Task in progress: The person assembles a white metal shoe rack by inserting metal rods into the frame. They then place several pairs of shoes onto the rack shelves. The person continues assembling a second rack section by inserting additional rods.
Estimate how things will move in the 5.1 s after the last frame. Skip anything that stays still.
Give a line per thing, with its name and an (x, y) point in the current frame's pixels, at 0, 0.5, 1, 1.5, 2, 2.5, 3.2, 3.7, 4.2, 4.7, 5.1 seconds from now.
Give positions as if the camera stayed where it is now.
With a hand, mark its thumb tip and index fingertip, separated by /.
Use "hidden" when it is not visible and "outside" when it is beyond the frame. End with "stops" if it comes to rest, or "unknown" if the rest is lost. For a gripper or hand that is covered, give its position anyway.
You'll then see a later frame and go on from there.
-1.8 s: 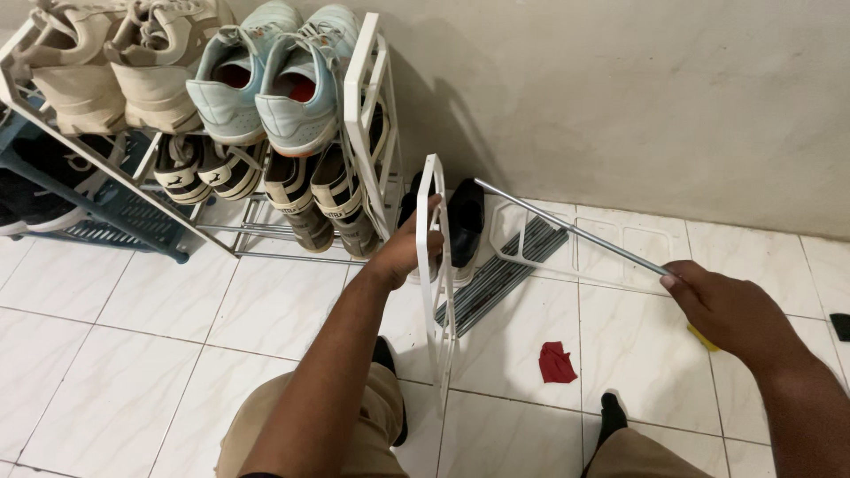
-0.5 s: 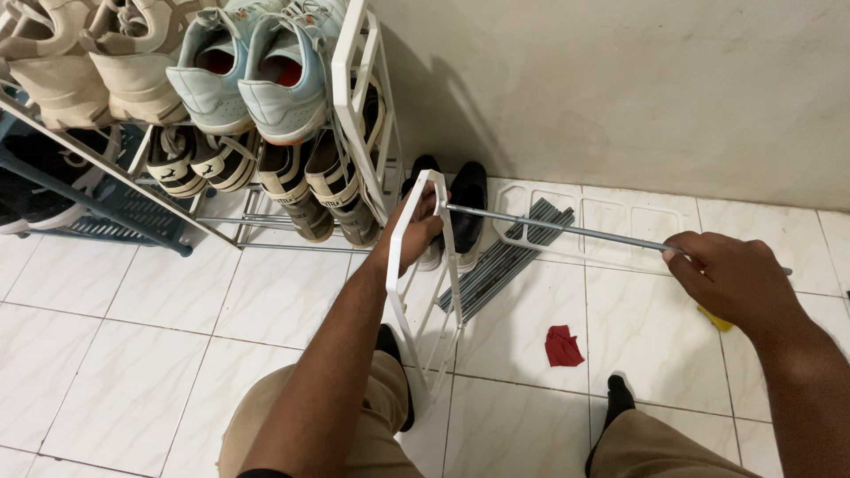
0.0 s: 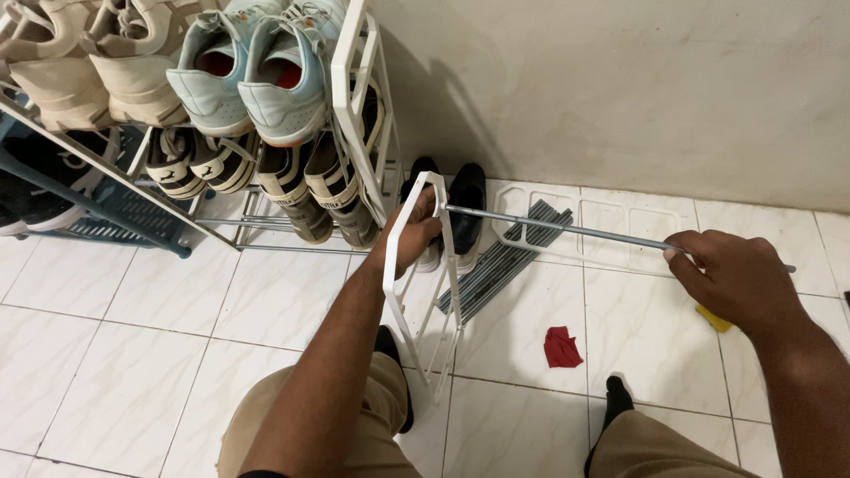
white plastic rack side frame: (422, 279) (422, 279) (422, 282) (424, 290) (429, 288) (423, 281) (410, 257) (411, 256) (410, 263) (425, 252) (450, 262)
gray metal rod: (619, 238) (618, 237) (624, 241) (608, 255) (620, 261) (610, 214) (547, 195) (552, 175) (582, 198) (594, 190) (634, 232)
gray metal rod: hidden hidden hidden hidden hidden hidden hidden (533, 292) (539, 287) (528, 291) (595, 290)
left hand: (440, 228)/(444, 187) (440, 227)/(441, 186) (441, 229)/(444, 190) (436, 241)/(444, 211) (436, 238)/(441, 226) (426, 238)/(430, 217) (412, 231)/(412, 210) (409, 222)/(408, 209) (410, 230)/(412, 211) (427, 220)/(431, 209) (455, 234)/(465, 236)
right hand: (670, 252)/(676, 252) (669, 254)/(673, 252) (661, 256)/(684, 265) (649, 267)/(680, 295) (631, 271)/(668, 286) (618, 231)/(649, 225) (492, 324)/(479, 305) (514, 350)/(492, 333) (520, 377)/(513, 364) (478, 292)/(471, 279) (480, 267)/(480, 259)

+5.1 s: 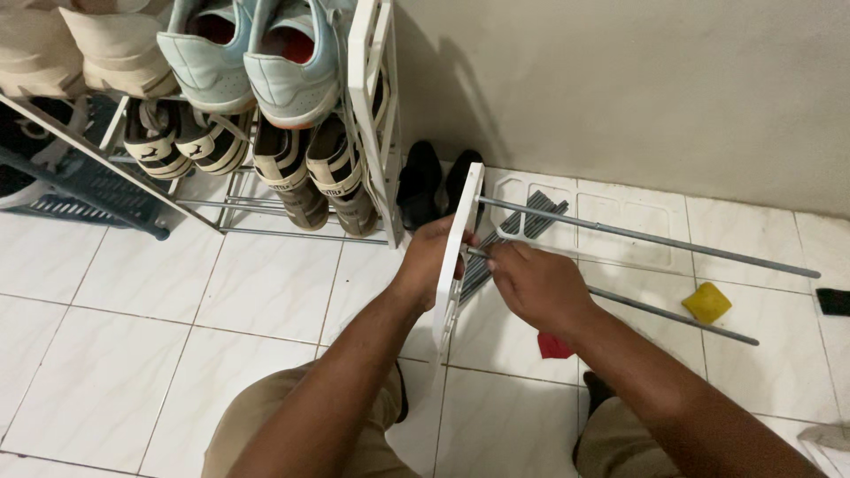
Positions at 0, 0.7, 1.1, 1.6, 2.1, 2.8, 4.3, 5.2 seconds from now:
white plastic rack side frame: (457, 260) (464, 270) (465, 269) (436, 256) (417, 256) (416, 247) (459, 263) (437, 242)
gray metal rod: (648, 238) (653, 244) (652, 258) (605, 199) (568, 166) (551, 180) (617, 212) (565, 195)
gray metal rod: (611, 296) (657, 300) (635, 309) (582, 273) (564, 243) (549, 251) (613, 281) (578, 238)
gray metal rod: hidden hidden hidden hidden hidden (514, 263) (618, 320) (604, 276)
left hand: (464, 231)/(473, 234) (470, 233)/(484, 224) (484, 247)/(492, 226) (439, 218)/(455, 221) (421, 223)/(407, 204) (420, 219)/(411, 204) (452, 213)/(481, 235) (435, 215)/(452, 205)
right hand: (492, 268)/(491, 259) (495, 279)/(495, 262) (485, 276)/(493, 277) (491, 276)/(496, 263) (492, 316)/(480, 297) (480, 318)/(472, 306) (488, 308)/(479, 286) (480, 316)/(483, 298)

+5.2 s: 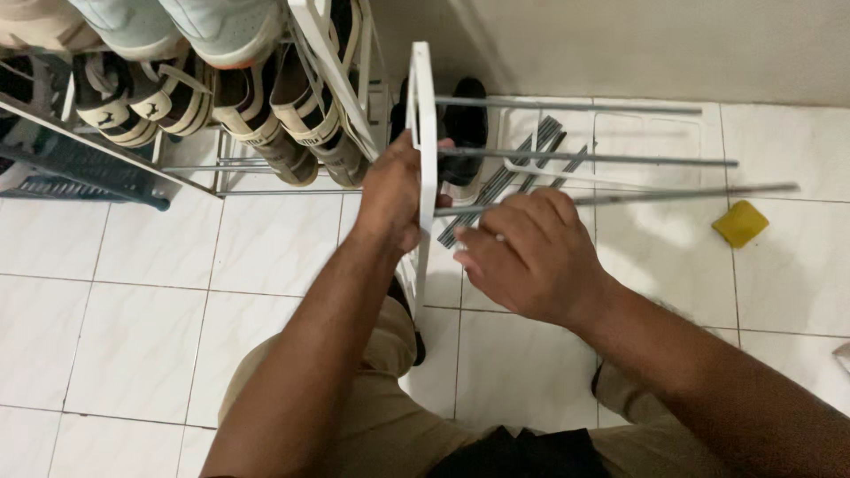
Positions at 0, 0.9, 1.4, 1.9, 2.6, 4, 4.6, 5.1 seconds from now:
white plastic rack side frame: (424, 179) (382, 140) (371, 144) (371, 156) (365, 182) (366, 310) (325, 265) (328, 266)
white plastic rack side frame: (604, 149) (604, 149) (595, 150) (593, 165) (705, 102) (627, 164) (666, 145) (691, 146)
gray metal rod: (570, 106) (514, 55) (507, 42) (500, 48) (529, 25) (505, 142) (471, 129) (470, 128)
gray metal rod: (587, 158) (536, 177) (520, 188) (526, 183) (543, 130) (475, 207) stops
gray metal rod: (616, 199) (537, 143) (537, 139) (545, 145) (573, 197) (603, 313) stops
left hand: (418, 148)/(437, 134) (377, 153)/(376, 130) (363, 157)/(365, 140) (367, 171)/(369, 150) (367, 185)/(375, 149) (371, 124)/(303, 65) (613, 81)/(605, 73) (611, 72)/(604, 60)
right hand: (471, 259)/(474, 239) (493, 242)/(487, 225) (542, 203)/(543, 185) (535, 212)/(538, 195) (770, 108)/(775, 90) (696, 166)/(693, 155) (728, 162)/(726, 150) (758, 170)/(757, 158)

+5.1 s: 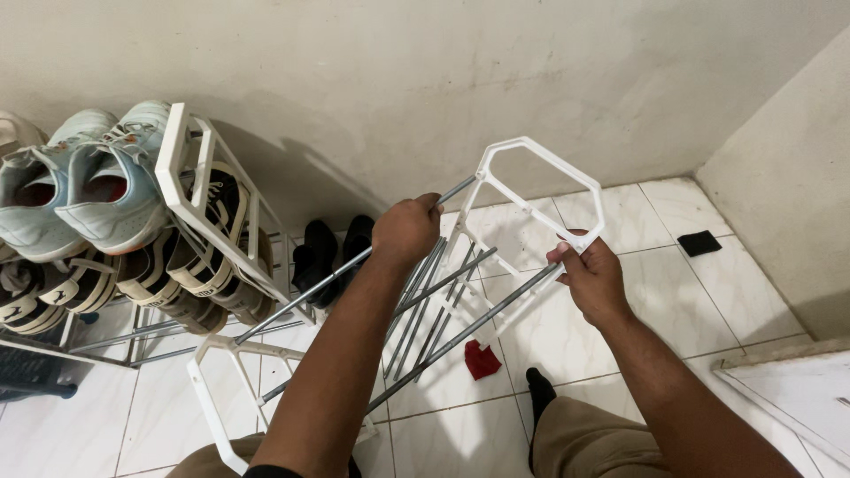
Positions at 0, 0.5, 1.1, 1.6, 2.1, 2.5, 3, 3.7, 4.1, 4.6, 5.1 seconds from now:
white plastic rack side frame: (252, 402) (240, 408) (240, 414) (262, 414) (257, 416) (254, 423) (254, 429) (261, 415) (268, 408) stops
white plastic rack side frame: (515, 239) (513, 240) (533, 256) (559, 289) (561, 288) (570, 286) (561, 288) stops
gray metal rod: (356, 262) (346, 265) (352, 280) (385, 293) (381, 293) (382, 296) (378, 298) (385, 285) (392, 285) stops
gray metal rod: (396, 313) (396, 313) (396, 313) (396, 313) (396, 313) (396, 313) (396, 313) (380, 355) (397, 351) (413, 343) (412, 345)
left hand: (439, 206)/(437, 198) (454, 196)/(447, 176) (478, 201)/(477, 201) (509, 238)/(507, 237) (500, 242)/(504, 246) (503, 246)/(509, 246) (504, 240)/(504, 230) (471, 311)/(451, 290) (492, 314)/(475, 314) (503, 313)/(494, 318) (504, 313)/(493, 318)
right hand: (562, 245)/(561, 237) (558, 249)/(555, 240) (627, 261)/(551, 237) (541, 249)/(529, 234) (537, 252)/(523, 235) (543, 252)/(527, 231) (531, 255)/(518, 231) (538, 252)/(535, 231) (543, 250)/(538, 231) stops

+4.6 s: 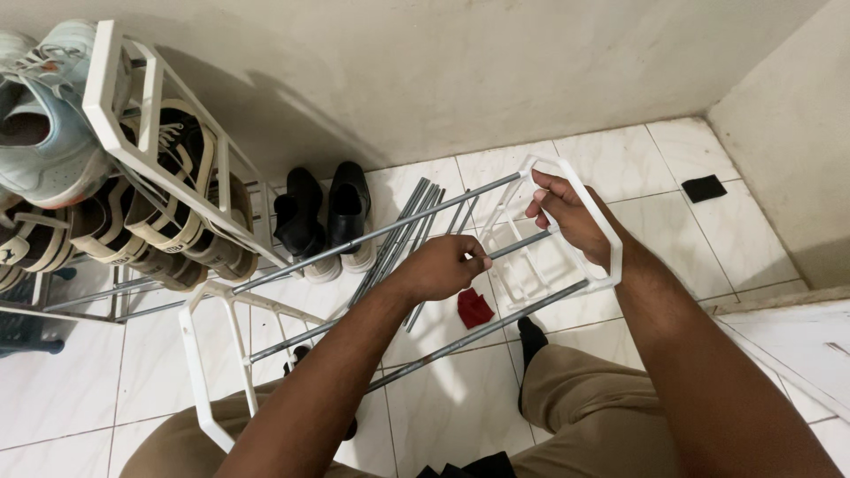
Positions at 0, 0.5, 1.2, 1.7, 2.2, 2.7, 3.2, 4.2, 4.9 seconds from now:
white plastic rack side frame: (250, 361) (249, 364) (243, 377) (243, 369) (242, 373) (246, 366) (244, 364) (245, 367) (239, 376)
white plastic rack side frame: (549, 235) (550, 235) (550, 239) (529, 219) (520, 210) (524, 207) (522, 205) (524, 203) (517, 202)
gray metal rod: (376, 234) (375, 235) (366, 243) (358, 230) (348, 230) (354, 226) (353, 223) (353, 225) (344, 228)
gray metal rod: (401, 295) (401, 297) (395, 302) (387, 287) (376, 285) (379, 281) (378, 279) (379, 281) (372, 283)
gray metal rod: (428, 360) (428, 360) (428, 360) (428, 360) (411, 352) (419, 345) (417, 345) (416, 344) (410, 348)
left hand: (491, 264)/(482, 269) (491, 264)/(481, 268) (487, 266)/(480, 273) (473, 247)/(466, 246) (539, 287)/(518, 276) (536, 278)/(522, 286) (539, 278)/(525, 286) (536, 277)/(524, 284) (532, 275)/(522, 273)
right hand: (539, 193)/(532, 176) (539, 195)/(528, 178) (533, 195)/(523, 177) (541, 200)/(529, 207) (542, 223)/(537, 240) (546, 218)/(543, 241) (545, 216)/(540, 238) stops

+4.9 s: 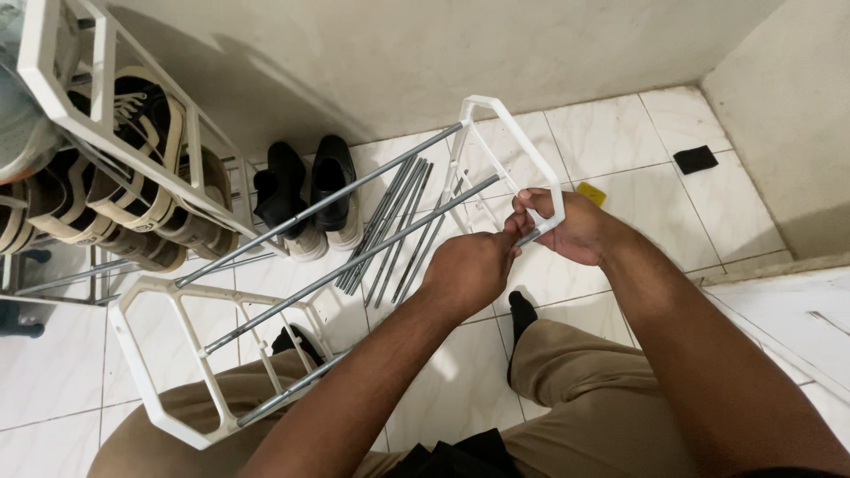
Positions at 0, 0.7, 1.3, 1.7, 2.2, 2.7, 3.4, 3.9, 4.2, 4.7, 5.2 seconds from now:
white plastic rack side frame: (212, 358) (253, 253) (259, 206) (264, 200) (260, 184) (254, 191) (281, 220) (291, 229) stops
white plastic rack side frame: (502, 179) (537, 157) (513, 170) stops
gray metal rod: (319, 204) (369, 143) (302, 105) (302, 105) (302, 105) (302, 105) (302, 105) (302, 105) hidden hidden hidden
gray metal rod: (352, 263) (395, 187) (391, 142) (391, 142) (391, 142) (391, 142) (391, 142) hidden hidden hidden hidden
gray metal rod: (389, 328) (417, 244) (397, 182) stops
gray metal rod: hidden (426, 239) (426, 239) (426, 239) (433, 233) (441, 236) (413, 265) (442, 269) (439, 280) (441, 292) (441, 290)
left hand: (515, 253)/(505, 251) (363, 368)/(331, 385) (284, 251)/(272, 267) (286, 238)/(278, 236) (289, 249)/(277, 260) (286, 257)/(277, 257) (311, 282)/(291, 265) (331, 301)/(323, 296) (332, 302)/(325, 298) (330, 300)/(325, 298) (324, 299)/(324, 298)
right hand: (523, 193)/(522, 214) (584, 139)/(549, 165) (643, 109)/(621, 119) (438, 289)/(437, 278) (425, 288)/(410, 273) (435, 281)/(428, 274) (386, 298)/(379, 292) (404, 300)/(393, 293) (397, 310)/(385, 303) (396, 317)/(392, 308) (397, 315)/(396, 310)

